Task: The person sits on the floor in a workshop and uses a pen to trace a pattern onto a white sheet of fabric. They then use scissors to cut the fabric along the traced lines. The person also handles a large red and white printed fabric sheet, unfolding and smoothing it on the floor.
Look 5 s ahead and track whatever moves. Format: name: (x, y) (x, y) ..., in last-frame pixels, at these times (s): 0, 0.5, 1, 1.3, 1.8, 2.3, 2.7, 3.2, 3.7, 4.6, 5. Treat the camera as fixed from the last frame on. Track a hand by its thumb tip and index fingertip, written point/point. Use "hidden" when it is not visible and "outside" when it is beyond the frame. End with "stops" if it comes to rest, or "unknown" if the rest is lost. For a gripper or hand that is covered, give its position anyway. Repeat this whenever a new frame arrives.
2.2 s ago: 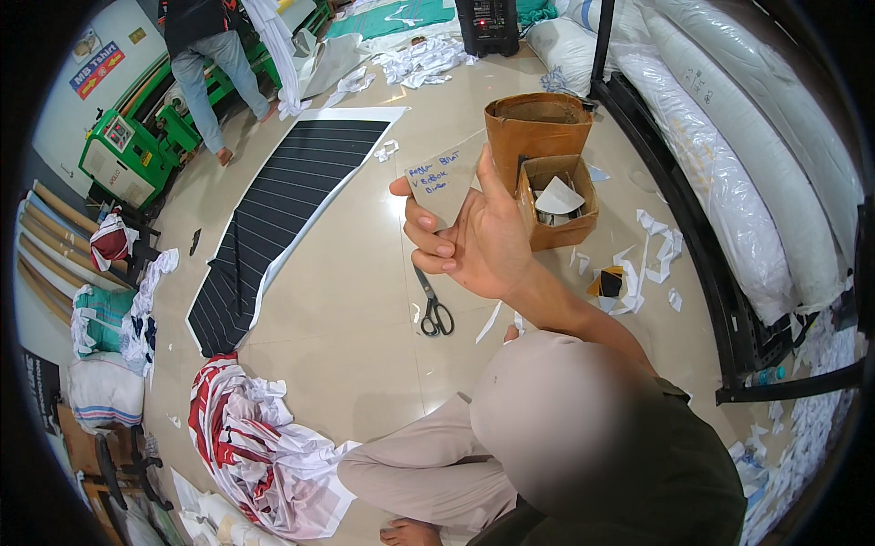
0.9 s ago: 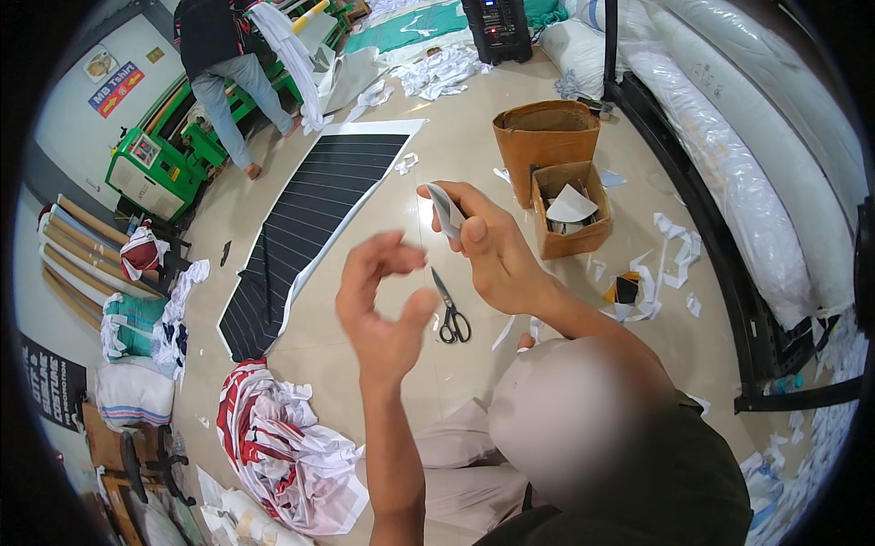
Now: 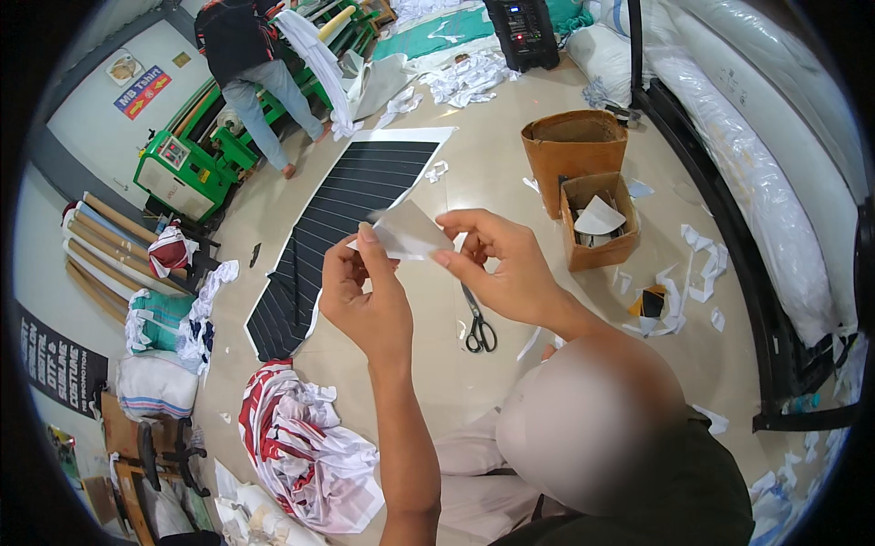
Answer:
triangular paper pattern piece: (409, 232) (432, 213) (433, 206) (427, 207) (396, 233) (396, 221) (391, 228) (586, 190) (619, 214) hidden hidden
black scissors: (477, 324) (477, 324) (477, 324) (477, 324) (477, 324) (477, 324) (477, 324) (477, 324) (477, 324) (505, 314) (521, 315)
left hand: (365, 231)/(372, 239) (353, 222)/(374, 237) (430, 238)/(427, 247) (425, 243)/(429, 251) (414, 250)/(421, 254) (401, 247)/(412, 248) (397, 254)/(407, 254) (430, 335)/(439, 338) (407, 439)/(404, 438) (406, 478)/(392, 477) (407, 480)/(392, 479)
right hand: (442, 253)/(442, 228) (463, 217)/(457, 242) (468, 217)/(463, 236) (465, 223)/(458, 236) (440, 243)/(430, 245) (440, 244)/(435, 241) (433, 254)/(430, 252) (604, 215)/(607, 212) (575, 305)/(578, 304) (535, 317)/(534, 300) (538, 312)/(542, 313)

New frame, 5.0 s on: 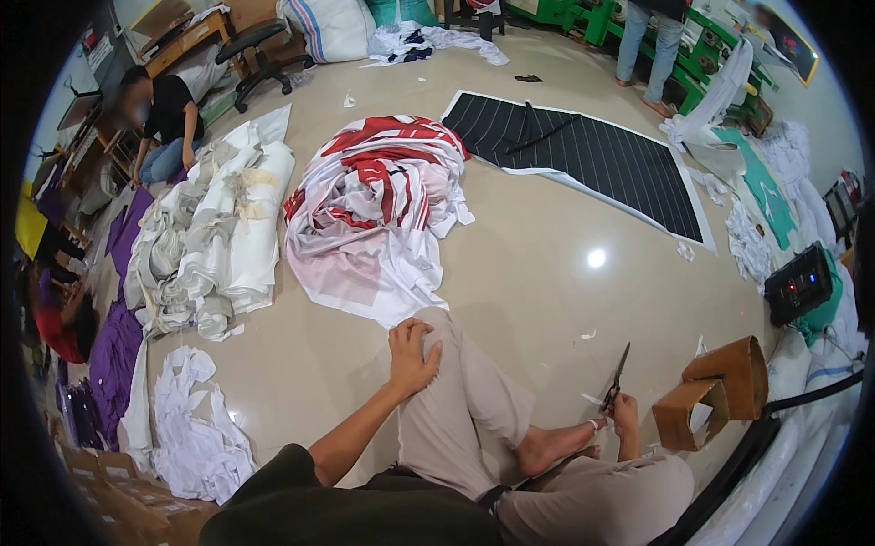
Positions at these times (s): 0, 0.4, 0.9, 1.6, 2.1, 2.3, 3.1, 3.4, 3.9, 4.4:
black scissors: (615, 382) (659, 402) (683, 374) (689, 381) (700, 337) (701, 336) hidden hidden hidden hidden
red and white printed fabric sheet: (375, 187) (375, 187) (375, 187) (375, 187) (375, 187) (375, 187) (374, 200) (374, 191) (348, 115) (260, 146)
left hand: (438, 347)/(430, 331) (430, 310)/(423, 296) (440, 323)/(434, 310) (435, 316)/(430, 305) (465, 238)/(468, 215) (450, 221)/(456, 199) (347, 312)/(336, 301) (411, 215)/(415, 193) (329, 28)/(326, 37) unknown
right hand: (613, 392)/(610, 395) (650, 404)/(646, 402) (664, 387)/(674, 394) (677, 401)/(686, 397) (704, 358)/(708, 350) (703, 359)/(706, 352) (642, 330)/(645, 323) (621, 322)/(624, 315) (714, 350)/(715, 348) outside

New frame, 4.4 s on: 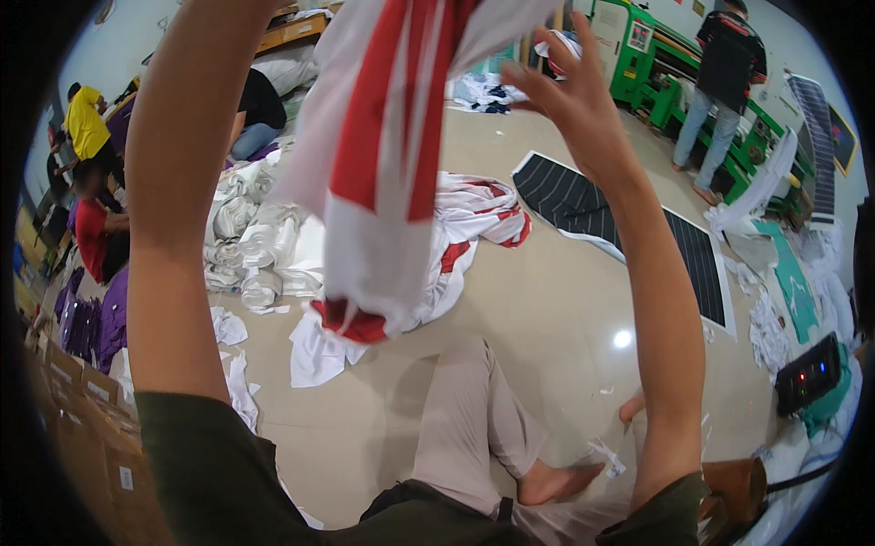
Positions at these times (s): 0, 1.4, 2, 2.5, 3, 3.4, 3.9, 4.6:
black pinstriped fabric: (595, 214) (620, 238) (554, 207) (446, 204) stops
red and white printed fabric sheet: (390, 150) (573, 299) (536, 295) (559, 303) (591, 316) (653, 320) (619, 287) (614, 282)
right hand: (523, 76)/(548, 35) (665, 301)/(678, 301) (541, 125)/(539, 123) (570, 325)/(572, 292) (672, 337)/(679, 315) (797, 318)/(804, 309) (699, 288)/(709, 272) (650, 376)/(653, 375)

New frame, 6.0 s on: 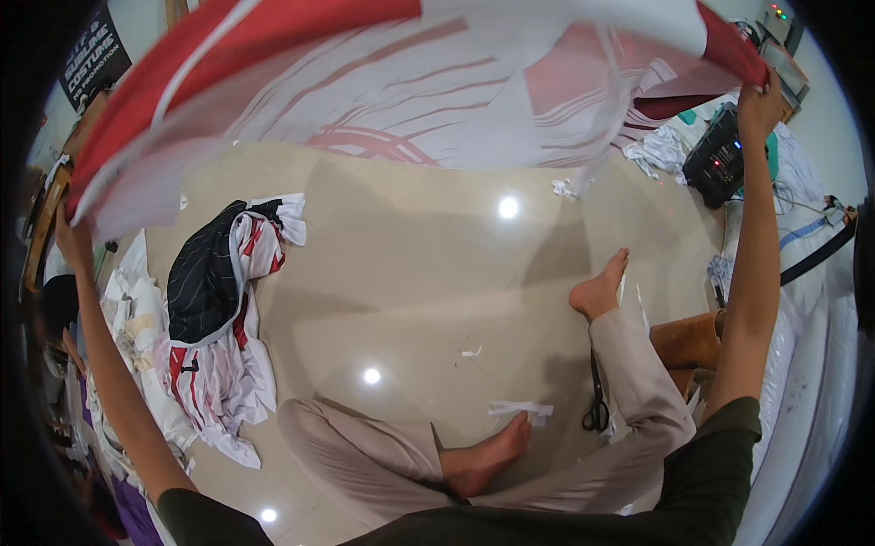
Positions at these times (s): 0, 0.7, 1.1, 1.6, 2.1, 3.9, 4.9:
black pinstriped fabric: (205, 273) (205, 273) (205, 273) (205, 273) (205, 273) (177, 240) (176, 250)
red and white printed fabric sheet: (424, 82) (441, 260) (457, 253) (433, 264) (440, 277) (315, 346) (294, 368)
red and white printed fabric sheet: (212, 382) (212, 382) (212, 382) (212, 382) (212, 382) (212, 382) (125, 373)
left hand: (78, 209)/(67, 195) (230, 388)/(223, 376) (307, 343)/(294, 328) (368, 381)/(350, 351) (400, 401)/(385, 375) (112, 177)/(113, 170) (95, 327)/(107, 331)
right hand: (752, 75)/(764, 60) (622, 295)/(614, 284) (570, 311)/(568, 301) (546, 323)/(549, 311) (538, 336)/(542, 316) (335, 337)/(338, 319) (309, 381)/(307, 372)

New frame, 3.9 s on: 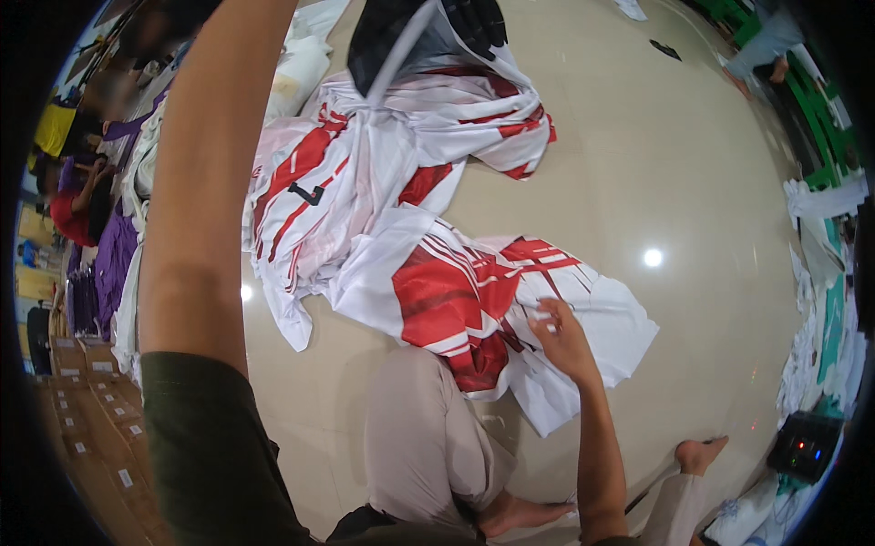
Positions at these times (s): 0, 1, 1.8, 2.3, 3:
red and white printed fabric sheet: (492, 307) (449, 307) (443, 335) (479, 329) (472, 391)
red and white printed fabric sheet: (321, 198) (270, 169) (324, 227) (333, 217) hidden
left hand: outside (190, 65)/(209, 80) (303, 193)/(296, 187) (362, 189)/(347, 179) unknown
right hand: (529, 326)/(541, 303) (453, 337)/(455, 320) (473, 323)/(479, 305) (501, 321)/(499, 301) (404, 149)/(473, 32)

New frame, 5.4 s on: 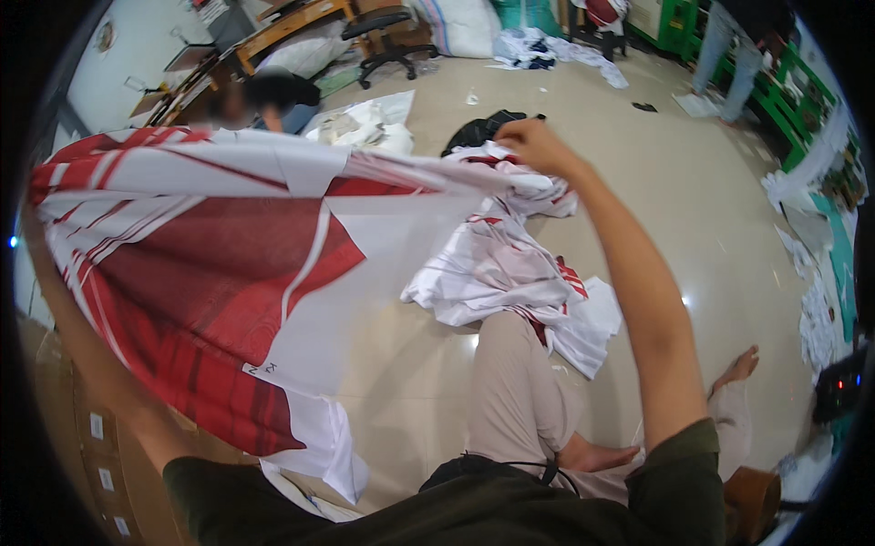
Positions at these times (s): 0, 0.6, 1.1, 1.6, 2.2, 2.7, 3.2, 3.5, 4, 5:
red and white printed fabric sheet: (246, 266) (216, 251) (334, 189) (325, 213) (388, 148) (455, 156) (513, 152) (509, 156) (487, 252) (456, 75)
right hand: (495, 148)/(495, 145) (425, 240)/(414, 177) (552, 74)/(554, 65) (575, 206)/(549, 175) (720, 86)/(717, 70) (788, 70)/(777, 68) (779, 117)/(770, 116) (757, 104)/(747, 103) (579, 250)/(573, 229) (455, 3)/(458, 11)

